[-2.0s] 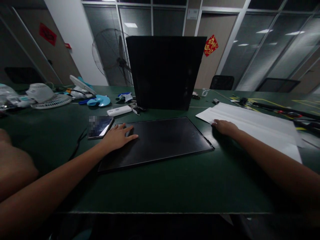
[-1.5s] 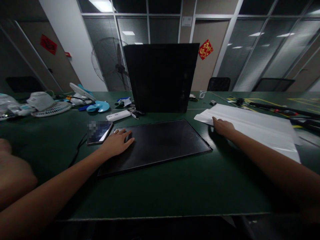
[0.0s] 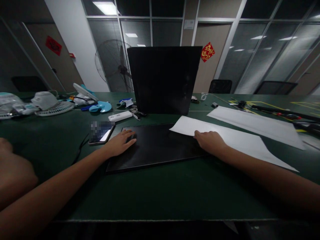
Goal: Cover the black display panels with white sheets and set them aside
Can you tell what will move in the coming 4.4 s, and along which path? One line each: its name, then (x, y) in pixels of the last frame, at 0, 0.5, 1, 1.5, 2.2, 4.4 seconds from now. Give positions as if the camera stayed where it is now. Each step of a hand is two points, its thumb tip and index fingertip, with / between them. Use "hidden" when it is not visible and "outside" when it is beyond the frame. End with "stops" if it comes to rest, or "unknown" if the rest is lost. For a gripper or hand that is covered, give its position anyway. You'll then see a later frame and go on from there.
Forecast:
black display panel: (160, 145) (140, 146) (128, 150) hidden hidden hidden
glossy white sheet: (222, 139) (193, 142) (181, 147) (171, 145) (164, 143) (165, 142)
left hand: (136, 139)/(136, 133) (136, 139)/(136, 132) (137, 144)/(139, 135) (138, 144)/(142, 139) (136, 140)/(136, 138) (138, 147)/(141, 137)
right hand: (196, 138)/(198, 137) (182, 167)/(172, 159) (183, 171)/(169, 162) (183, 162)/(174, 151) (186, 154)/(179, 141) (219, 126)/(221, 127)

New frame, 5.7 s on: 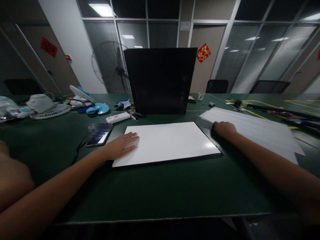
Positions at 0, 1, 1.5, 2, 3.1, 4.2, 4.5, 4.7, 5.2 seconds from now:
translucent white film sheet: (245, 132) (216, 133) (186, 137) (176, 138) (168, 145) (164, 145) (164, 143) stops
right hand: (216, 127)/(216, 127) (195, 136)/(193, 136) (183, 153)/(175, 149) (195, 134)/(192, 129) (193, 137)/(189, 130) (197, 131)/(194, 125) stops

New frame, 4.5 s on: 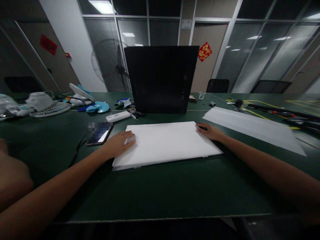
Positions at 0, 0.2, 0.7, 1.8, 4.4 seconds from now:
left hand: (136, 141)/(135, 135) (135, 142)/(135, 134) (135, 141)/(134, 133) (135, 155)/(139, 137) (138, 159)/(144, 140)
right hand: (197, 129)/(196, 125) (198, 130)/(195, 125) (198, 129)/(196, 125) (181, 162)/(170, 149) unknown

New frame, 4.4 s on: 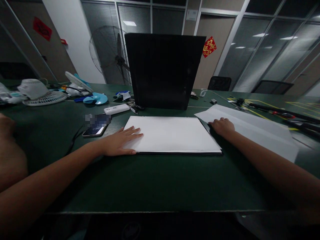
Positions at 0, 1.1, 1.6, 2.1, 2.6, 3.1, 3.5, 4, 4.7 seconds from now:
translucent white film sheet: hidden hidden (243, 134) (243, 134) (244, 134) (201, 133) (186, 133) (184, 132) (168, 134)

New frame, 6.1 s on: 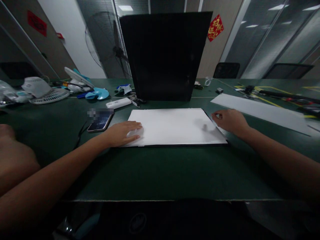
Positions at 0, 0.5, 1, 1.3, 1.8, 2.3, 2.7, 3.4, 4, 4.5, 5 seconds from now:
left hand: (140, 137)/(142, 128) (140, 137)/(142, 128) (139, 137)/(142, 128) (140, 136)/(142, 128) (140, 137)/(142, 128) (137, 152)/(147, 130) (139, 149)/(146, 130) (140, 146)/(146, 130) unknown
right hand: (212, 116)/(213, 117) (204, 148)/(191, 126) (203, 148)/(190, 129) (203, 149)/(189, 129) (207, 124)/(201, 115) (201, 111)/(197, 106) (203, 111)/(201, 107) (220, 108)/(229, 106) (218, 108)/(224, 108) (224, 109)/(223, 109) (224, 107)/(225, 107)

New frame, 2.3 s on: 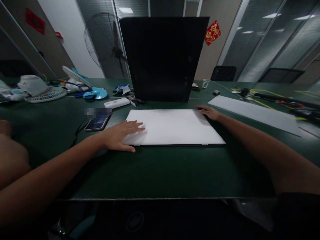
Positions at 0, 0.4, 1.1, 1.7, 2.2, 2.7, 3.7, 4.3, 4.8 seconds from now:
translucent white film sheet: (254, 113) (254, 113) (254, 113) (251, 116) (252, 115) (253, 118) (192, 127) (180, 124) (170, 123)
left hand: (135, 151)/(145, 129) (137, 148)/(144, 129) (138, 145)/(144, 129) unknown
right hand: (198, 111)/(195, 107) (200, 112)/(198, 108) (217, 109)/(225, 107) (215, 109)/(221, 109) (220, 110)/(219, 111) (220, 109)/(222, 109) (187, 140)/(180, 134) (211, 115)/(221, 118) (201, 118)/(209, 113)

